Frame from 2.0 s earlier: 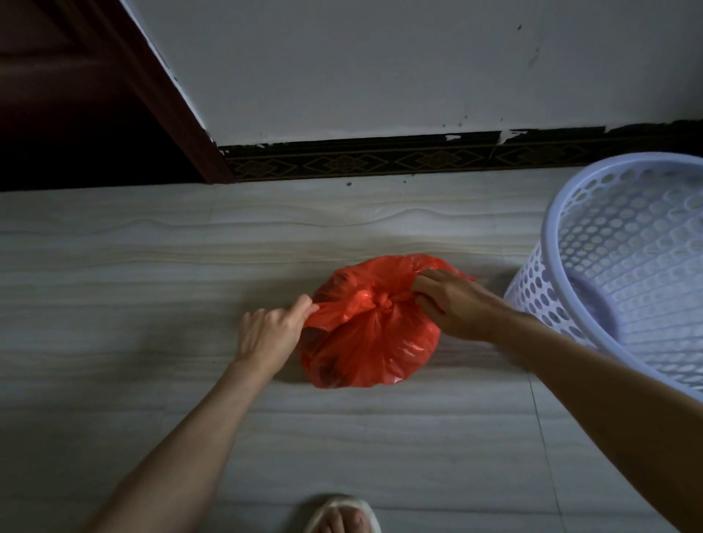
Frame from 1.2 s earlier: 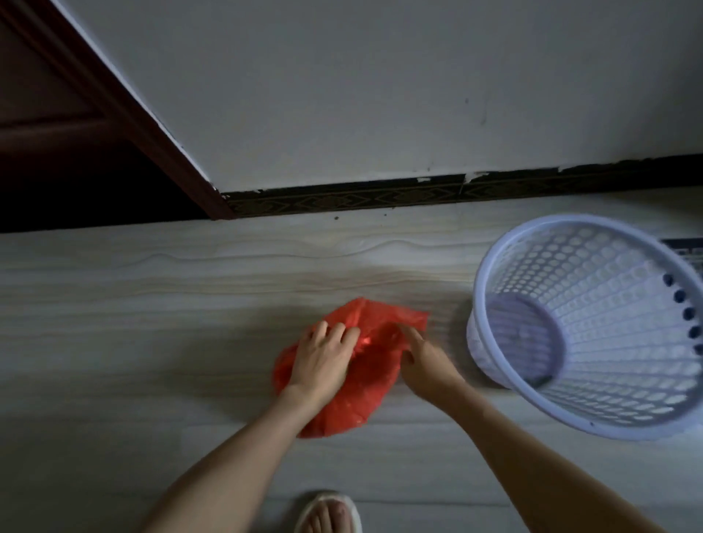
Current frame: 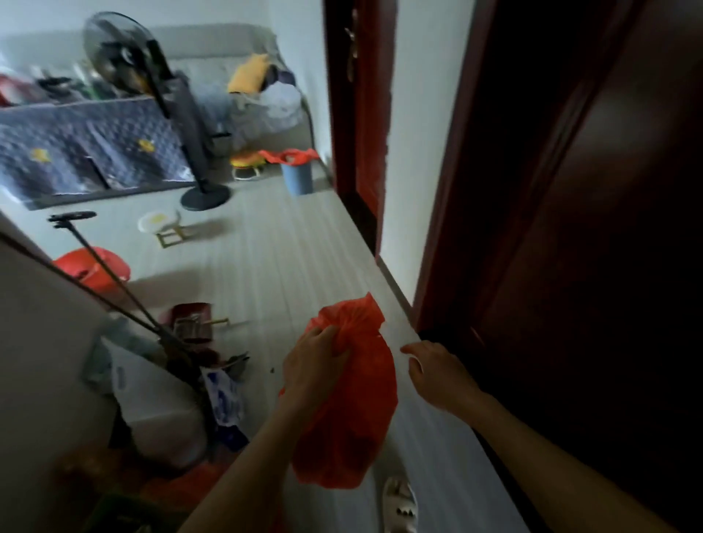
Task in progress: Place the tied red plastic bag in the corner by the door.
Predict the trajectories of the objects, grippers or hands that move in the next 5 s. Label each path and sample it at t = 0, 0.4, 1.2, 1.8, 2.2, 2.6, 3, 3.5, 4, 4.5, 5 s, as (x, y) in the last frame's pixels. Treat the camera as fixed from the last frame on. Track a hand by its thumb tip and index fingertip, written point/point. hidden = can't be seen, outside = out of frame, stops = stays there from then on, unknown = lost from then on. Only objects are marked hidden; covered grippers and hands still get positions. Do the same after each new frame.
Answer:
knotted red plastic bag: (346, 396) (260, 215) (145, 116) (20, 104) outside outside outside outside outside outside outside
left hand: (348, 339)/(342, 336) (258, 205)/(248, 203) (141, 117)/(134, 118) (15, 114)/(5, 116) outside outside outside outside outside outside outside
right hand: (410, 357)/(400, 344) (302, 212)/(297, 210) (171, 116)/(167, 119) (54, 117)/(50, 122) outside outside outside outside outside outside outside

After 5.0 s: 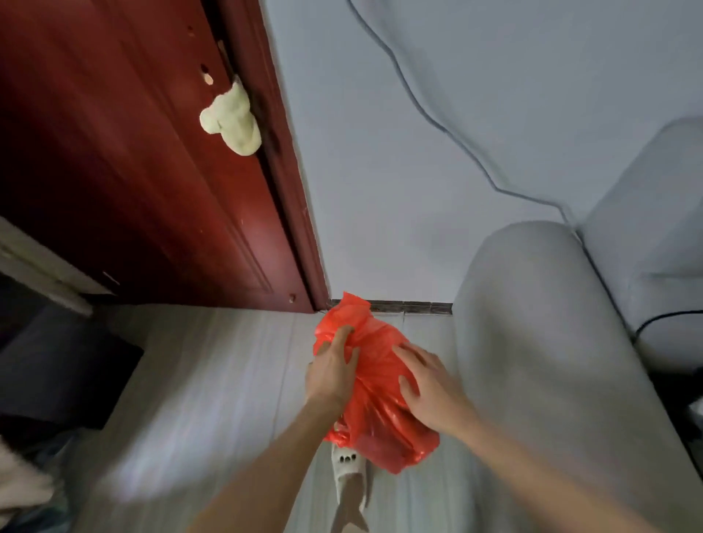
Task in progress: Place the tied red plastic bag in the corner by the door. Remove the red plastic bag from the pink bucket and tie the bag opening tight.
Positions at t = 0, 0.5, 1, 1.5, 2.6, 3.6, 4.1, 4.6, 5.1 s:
knotted red plastic bag: (373, 385) (371, 316) (375, 302) (375, 302) hidden hidden hidden hidden hidden
left hand: (356, 343)/(350, 320) (366, 320)/(359, 316) (378, 330)/(367, 312) (419, 298)/(420, 296) unknown
right hand: (399, 372)/(391, 338) (382, 334)/(380, 319) (393, 332)/(391, 323) (461, 316)/(459, 313) unknown

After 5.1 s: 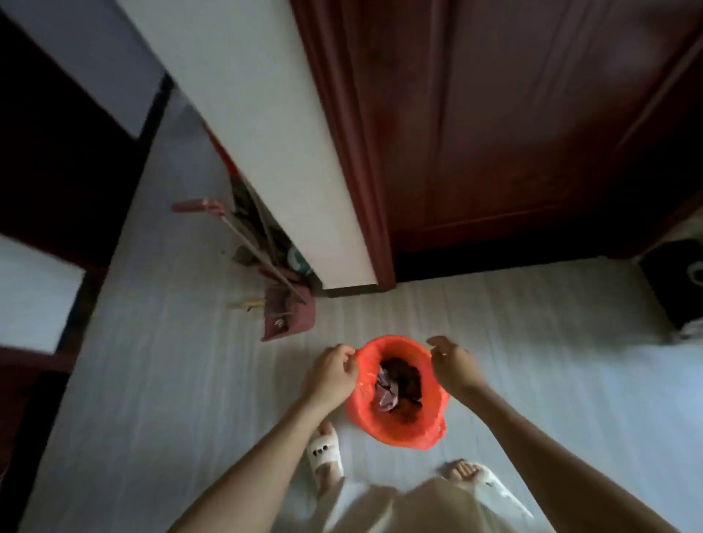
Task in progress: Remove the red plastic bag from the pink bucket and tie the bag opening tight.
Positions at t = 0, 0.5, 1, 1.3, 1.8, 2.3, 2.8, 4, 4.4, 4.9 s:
red plastic bag with dark rubbish: (398, 390) (398, 390) (382, 363) (358, 352) (354, 359) (352, 343) (349, 347) (345, 357) (343, 357) (336, 360)
left hand: (350, 360)/(352, 353) (352, 356)/(348, 340) (355, 324)/(352, 315) (326, 322)/(327, 322) (313, 325)/(309, 320) (328, 323)/(329, 312) (325, 322)/(326, 324) (329, 375)/(328, 353) (320, 356)/(322, 352) (333, 392)/(332, 388)
right hand: (439, 352)/(426, 340) (416, 390)/(438, 380) (412, 369)/(431, 353) (400, 351)/(408, 339) (393, 350)/(400, 337) (392, 344)/(392, 338) (389, 338)/(392, 338) (355, 378)/(366, 351) (363, 365)/(367, 369) (335, 360)/(344, 349)

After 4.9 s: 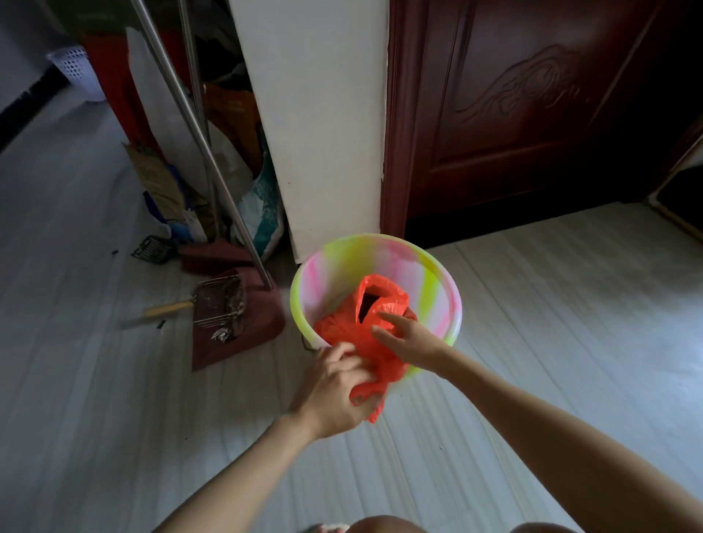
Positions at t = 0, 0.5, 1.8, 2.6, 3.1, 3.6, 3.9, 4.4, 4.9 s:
red plastic bag with dark rubbish: (367, 332) (368, 335) outside outside outside outside outside outside (700, 512)
left hand: (383, 393)/(373, 387) (336, 358)/(326, 359) (672, 390)/(680, 404) outside/(684, 412) outside outside outside outside outside
right hand: (369, 326)/(375, 311) (391, 347)/(381, 352) outside outside outside outside outside outside outside

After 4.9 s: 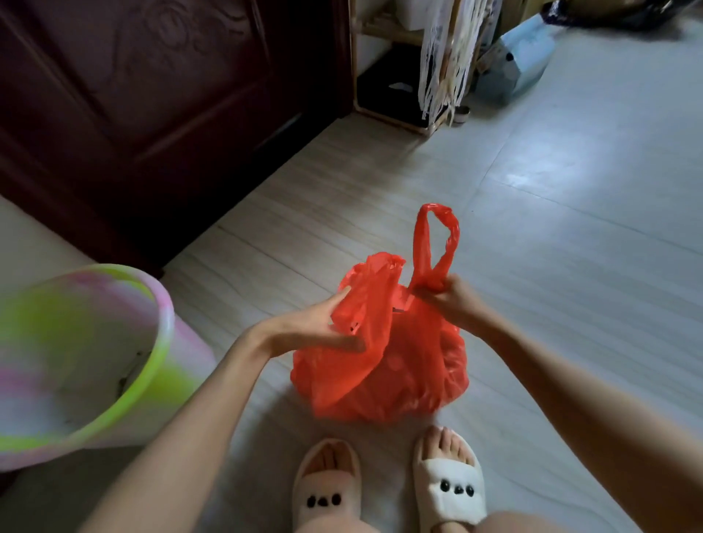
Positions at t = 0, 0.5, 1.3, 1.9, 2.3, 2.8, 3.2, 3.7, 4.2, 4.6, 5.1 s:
red plastic bag with dark rubbish: (382, 352) (390, 348) (393, 339) (386, 350) (379, 344) (386, 357) (379, 359) (379, 364) (376, 364) stops
left hand: (373, 350)/(379, 285) (373, 264)/(344, 260) (337, 272)/(351, 283) (347, 321)/(351, 293) (351, 307)/(363, 306) (369, 304)/(386, 302) (362, 313)/(358, 319) (359, 310)/(365, 311) (358, 315)/(367, 319) (363, 314)/(372, 326) (373, 303)/(381, 327)
right hand: (414, 292)/(408, 292) (453, 279)/(437, 283) (433, 276)/(434, 293) (448, 269)/(435, 283) (404, 342)/(403, 302) (406, 321)/(403, 325) (398, 324)/(389, 316) (407, 305)/(400, 308) (407, 304)/(404, 307) (382, 310)/(379, 306) (383, 328)/(366, 304)

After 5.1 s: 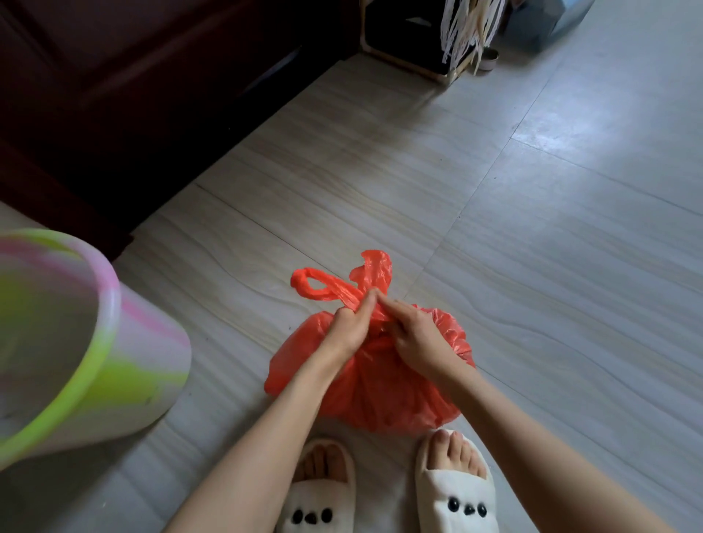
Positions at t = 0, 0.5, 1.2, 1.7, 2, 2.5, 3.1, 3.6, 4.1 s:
red plastic bag with dark rubbish: (373, 368) (375, 374) (375, 381) (371, 380) (375, 377) (371, 376) (371, 355) (364, 346) (373, 331)
left hand: (378, 289)/(387, 319) (377, 303)/(390, 344) (349, 299)/(374, 299) (354, 337)/(375, 327) (366, 337)/(380, 339) (380, 334)/(392, 315) (328, 312)/(334, 302) (288, 331)/(285, 336) (340, 333)/(335, 305)
right hand: (389, 321)/(370, 290) (386, 288)/(372, 326) (384, 376)/(376, 364) (414, 317)/(394, 305) (396, 322)/(385, 305) (383, 319)/(374, 324) (449, 311)/(448, 315) (479, 348)/(485, 339) (500, 280)/(451, 289)

